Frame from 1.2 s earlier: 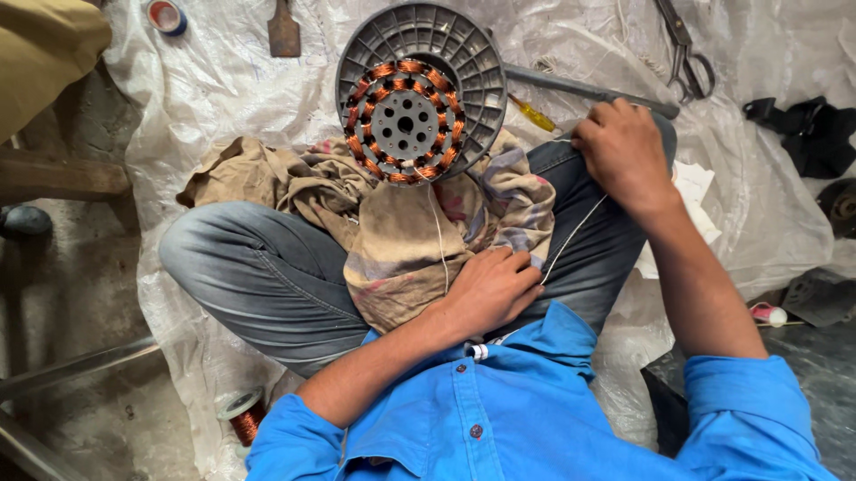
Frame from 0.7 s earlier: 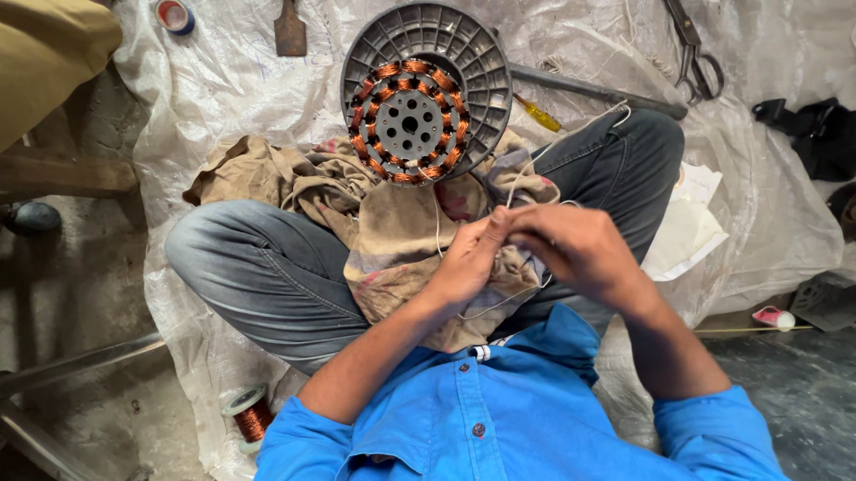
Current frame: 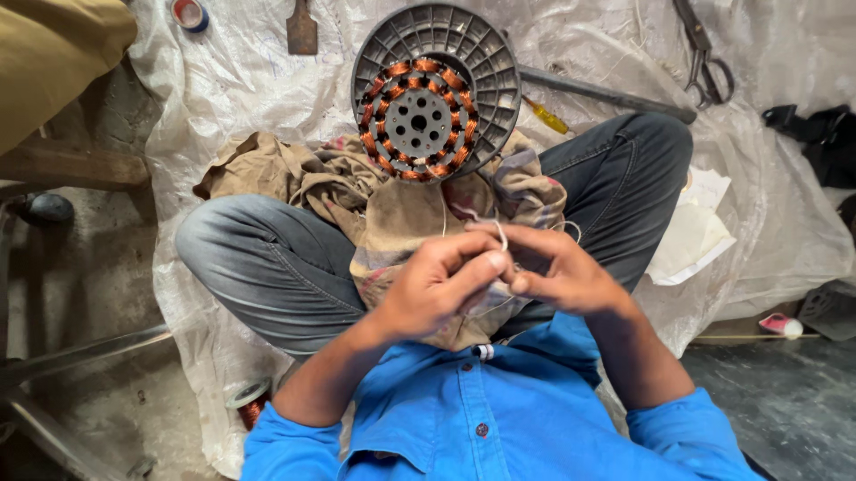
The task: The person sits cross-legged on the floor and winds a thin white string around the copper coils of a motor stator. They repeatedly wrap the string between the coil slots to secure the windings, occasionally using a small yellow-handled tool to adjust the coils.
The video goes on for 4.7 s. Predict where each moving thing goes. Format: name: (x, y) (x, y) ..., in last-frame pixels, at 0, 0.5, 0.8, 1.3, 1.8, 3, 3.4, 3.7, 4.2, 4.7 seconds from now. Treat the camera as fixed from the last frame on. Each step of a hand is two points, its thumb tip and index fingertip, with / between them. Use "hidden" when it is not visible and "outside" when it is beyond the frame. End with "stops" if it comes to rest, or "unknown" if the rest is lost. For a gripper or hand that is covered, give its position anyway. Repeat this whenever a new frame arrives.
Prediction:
thin white string: (502, 237) (501, 252) (485, 280) (471, 269) (468, 266) (471, 264) (472, 260) (458, 308) (428, 309) (497, 149)
left hand: (504, 264)/(512, 283) (474, 280)/(471, 280) (457, 244)/(438, 212) (454, 225)/(456, 210) (434, 174)/(430, 173) (443, 179)/(425, 155) (454, 179)/(448, 160) (461, 192)/(450, 179) (459, 238)/(470, 230) (415, 186)/(448, 191)
right hand: (518, 288)/(482, 231) (671, 122)/(639, 114) (563, 161)/(555, 155) (483, 223)/(480, 202) (468, 159)/(480, 151) (423, 98)/(426, 87) (426, 128)/(430, 113) (438, 276)/(417, 259) (486, 215)/(476, 199) (751, 54)/(810, 21)

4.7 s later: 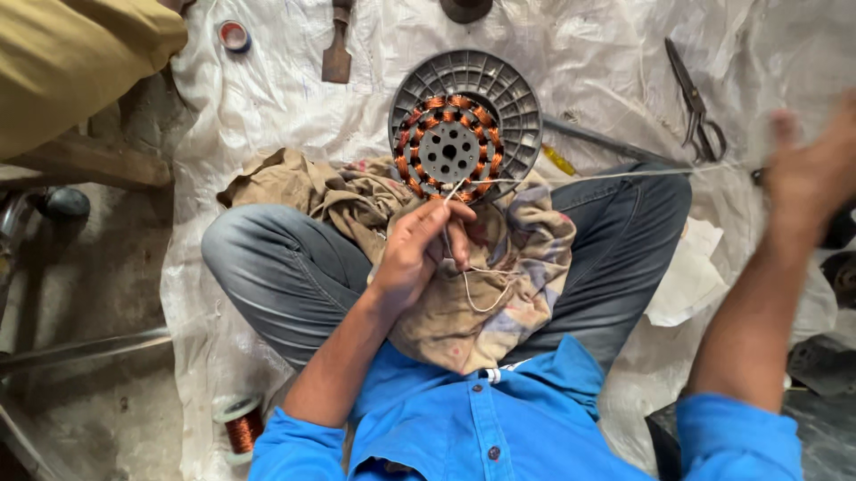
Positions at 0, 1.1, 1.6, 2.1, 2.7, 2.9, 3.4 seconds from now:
thin white string: (515, 182) (473, 180) (516, 306) (570, 221) (569, 221) (507, 210) (509, 225)
left hand: (440, 207)/(470, 216) (446, 216)/(471, 225) (491, 248)/(504, 224) (500, 292)/(530, 268) (466, 203)/(461, 168) (459, 214)/(461, 171) (444, 217)/(463, 189)
right hand: (745, 120)/(795, 98) (491, 196)/(506, 182) (546, 361)/(546, 342) (480, 223)/(471, 213) (491, 222)/(481, 213) (514, 217)/(502, 212) (460, 265)/(448, 255)

